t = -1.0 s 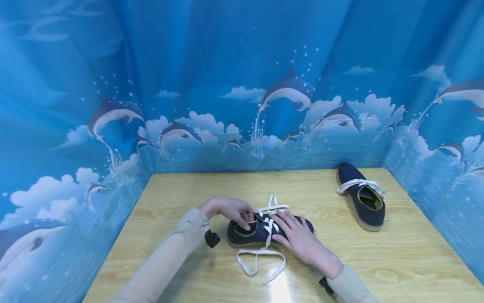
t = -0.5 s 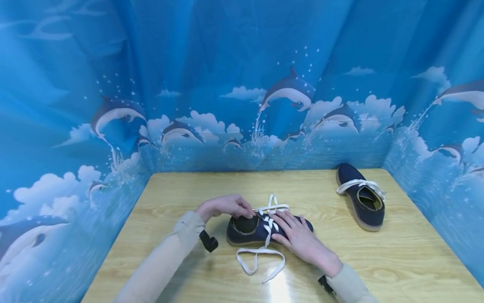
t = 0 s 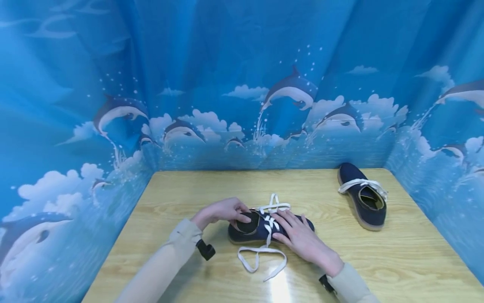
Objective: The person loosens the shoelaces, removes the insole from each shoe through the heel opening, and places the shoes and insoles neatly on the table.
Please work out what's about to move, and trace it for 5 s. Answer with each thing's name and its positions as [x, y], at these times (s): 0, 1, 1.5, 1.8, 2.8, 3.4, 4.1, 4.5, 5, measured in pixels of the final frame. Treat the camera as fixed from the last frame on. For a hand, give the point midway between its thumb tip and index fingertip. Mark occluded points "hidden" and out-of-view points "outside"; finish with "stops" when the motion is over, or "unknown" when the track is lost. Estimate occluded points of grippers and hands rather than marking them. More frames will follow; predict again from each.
black insole: [245, 222] [238, 221] [234, 219] [230, 218] [225, 216] [220, 209] [203, 195] [199, 209] [197, 209]
left hand: [250, 221] [247, 225] [241, 226] [236, 225] [234, 224] [219, 213] [203, 198] [201, 212] [200, 209]

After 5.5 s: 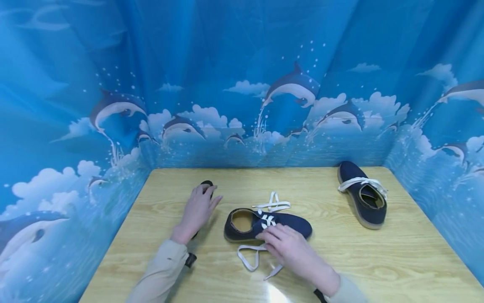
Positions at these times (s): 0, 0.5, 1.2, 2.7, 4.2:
left hand: [218, 192] [259, 202] [260, 208] [255, 213] [255, 221]
right hand: [259, 241] [253, 259] [273, 258] [284, 224] [293, 222]

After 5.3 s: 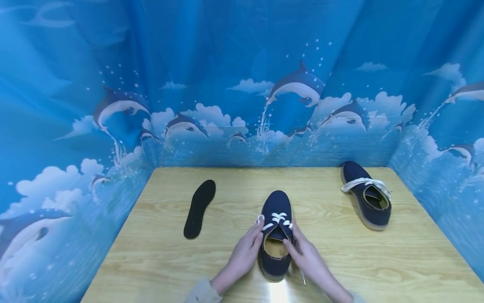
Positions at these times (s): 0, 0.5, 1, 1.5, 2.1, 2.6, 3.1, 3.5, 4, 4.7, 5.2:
navy sneaker with white laces: [276, 232] [284, 229] [300, 220] [310, 209] [315, 197] [318, 194] stops
navy sneaker with white laces: [367, 194] [367, 194] [367, 194] [367, 194] [367, 194] [367, 194] [367, 194] [367, 194] [367, 195] [369, 207] [366, 214]
left hand: [262, 225] [274, 225] [290, 216] [300, 203] [307, 193] [306, 190] [303, 198] [295, 200] [295, 200] [307, 201] [340, 215]
right hand: [289, 229] [297, 224] [313, 212] [324, 201] [329, 190] [330, 187] [340, 189] [363, 197] [370, 205] [358, 215] [367, 203]

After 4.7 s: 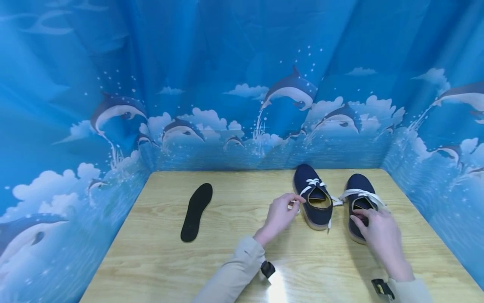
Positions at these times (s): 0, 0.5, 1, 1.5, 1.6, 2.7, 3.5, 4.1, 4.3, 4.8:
navy sneaker with white laces: [362, 207] [359, 214] [359, 214] [354, 223] [353, 226] [350, 236] [334, 244] [318, 246] [310, 247] [287, 242]
left hand: [302, 202] [334, 215] [356, 230] [342, 232] [339, 232] [340, 233] [315, 237] [298, 238] [290, 238] [268, 234]
right hand: [352, 215] [361, 203] [366, 202] [362, 213] [360, 215] [378, 212] [366, 229] [350, 235] [343, 237] [320, 238]

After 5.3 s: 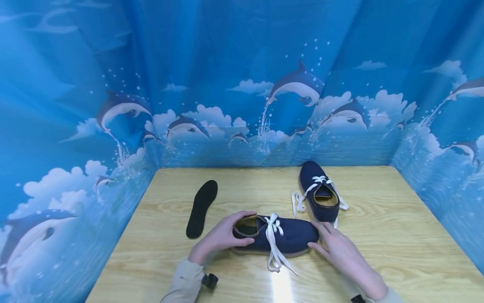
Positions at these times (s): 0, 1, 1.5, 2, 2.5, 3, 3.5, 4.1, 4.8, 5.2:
left hand: [255, 226] [250, 218] [262, 218] [260, 219] [258, 210] [262, 223] [256, 213] [238, 197] [258, 214] [235, 190]
right hand: [309, 232] [274, 224] stops

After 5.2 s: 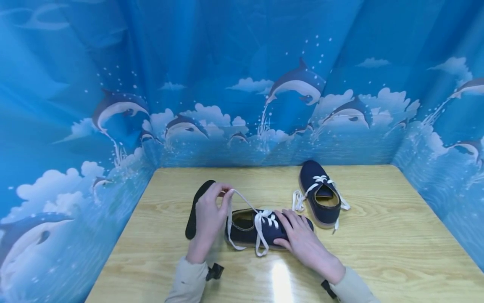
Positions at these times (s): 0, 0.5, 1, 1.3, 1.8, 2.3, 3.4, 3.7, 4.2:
left hand: [235, 191] [256, 216] [257, 211] [240, 194] [256, 212] [257, 212] [253, 173] [252, 163] [267, 202]

